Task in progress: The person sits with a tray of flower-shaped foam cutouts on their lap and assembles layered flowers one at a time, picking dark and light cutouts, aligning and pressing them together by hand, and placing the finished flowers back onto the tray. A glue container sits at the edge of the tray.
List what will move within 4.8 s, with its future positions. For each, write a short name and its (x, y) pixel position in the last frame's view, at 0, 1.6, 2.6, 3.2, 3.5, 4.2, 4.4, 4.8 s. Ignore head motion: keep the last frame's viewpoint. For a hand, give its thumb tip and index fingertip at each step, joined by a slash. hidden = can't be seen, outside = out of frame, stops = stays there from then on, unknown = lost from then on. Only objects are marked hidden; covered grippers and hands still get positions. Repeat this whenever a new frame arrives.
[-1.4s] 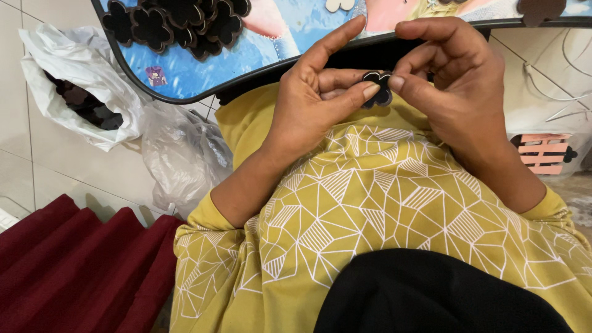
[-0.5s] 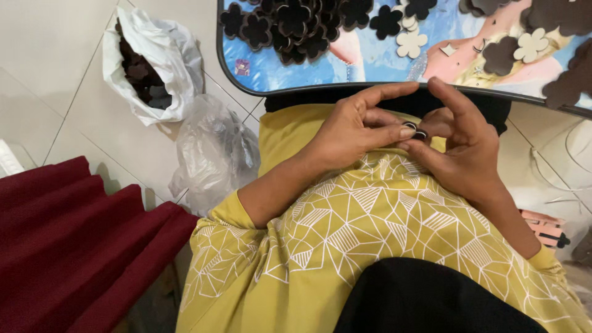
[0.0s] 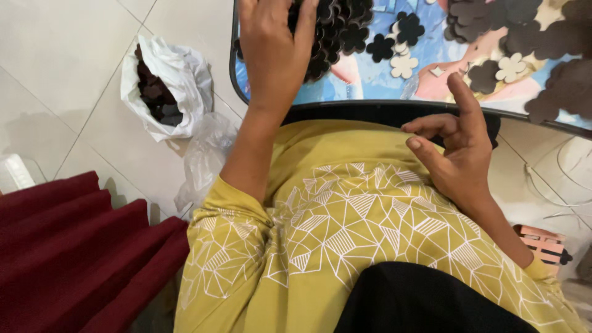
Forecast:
small black flower cutout with white back: (511, 68) (426, 97) (431, 88) (436, 101) (438, 116) (431, 118) (430, 119) (436, 137)
left hand: outside (420, 100)/(425, 86) (422, 94)/(432, 74) (422, 104)/(432, 67) (425, 119)/(442, 74) (417, 117)/(427, 68) (415, 116)/(422, 69) (426, 130)/(439, 92)

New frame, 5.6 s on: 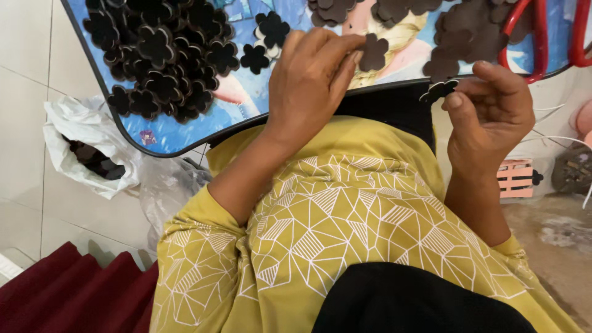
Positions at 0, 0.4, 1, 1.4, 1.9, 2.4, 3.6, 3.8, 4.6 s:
small black flower cutout with white back: (438, 91) (443, 92) (376, 116) (341, 124) (336, 124) (337, 123) (329, 119) stops
brown flower cutout: (372, 52) (379, 55) (345, 111) (330, 117) (332, 120) (332, 119) (326, 117) stops
left hand: (357, 57)/(359, 40) (373, 56)/(368, 45) (328, 111)/(333, 75) (314, 122)/(318, 78) (317, 123)/(318, 79) (315, 119)/(316, 78) (321, 122)/(307, 69) (323, 122)/(309, 69) (323, 125)/(303, 67)
right hand: (453, 94)/(478, 76) (460, 96)/(484, 78) (395, 116)/(413, 81) (358, 121)/(369, 85) (352, 124)/(363, 88) (351, 121)/(361, 85) (345, 125)/(352, 89) (342, 120)/(349, 88) (345, 120)/(346, 92)

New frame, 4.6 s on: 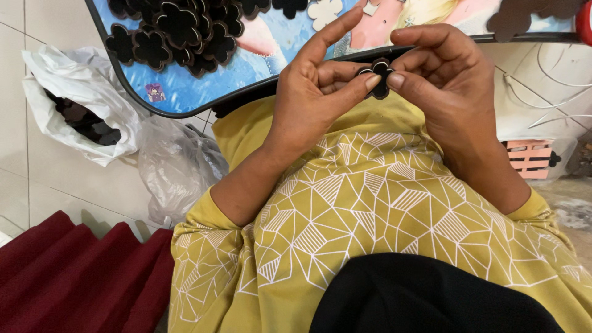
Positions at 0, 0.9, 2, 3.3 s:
small black flower cutout with white back: (376, 79) (377, 74) (368, 89) (317, 98)
brown flower cutout: (376, 76) (377, 72) (367, 87) (317, 98)
left hand: (372, 82)/(355, 8) (369, 76)/(349, 9) (357, 90)/(334, 25) (297, 96)/(285, 52)
right hand: (395, 79)/(400, 44) (392, 80)/(403, 35) (376, 94)/(397, 37) (334, 129)/(363, 34)

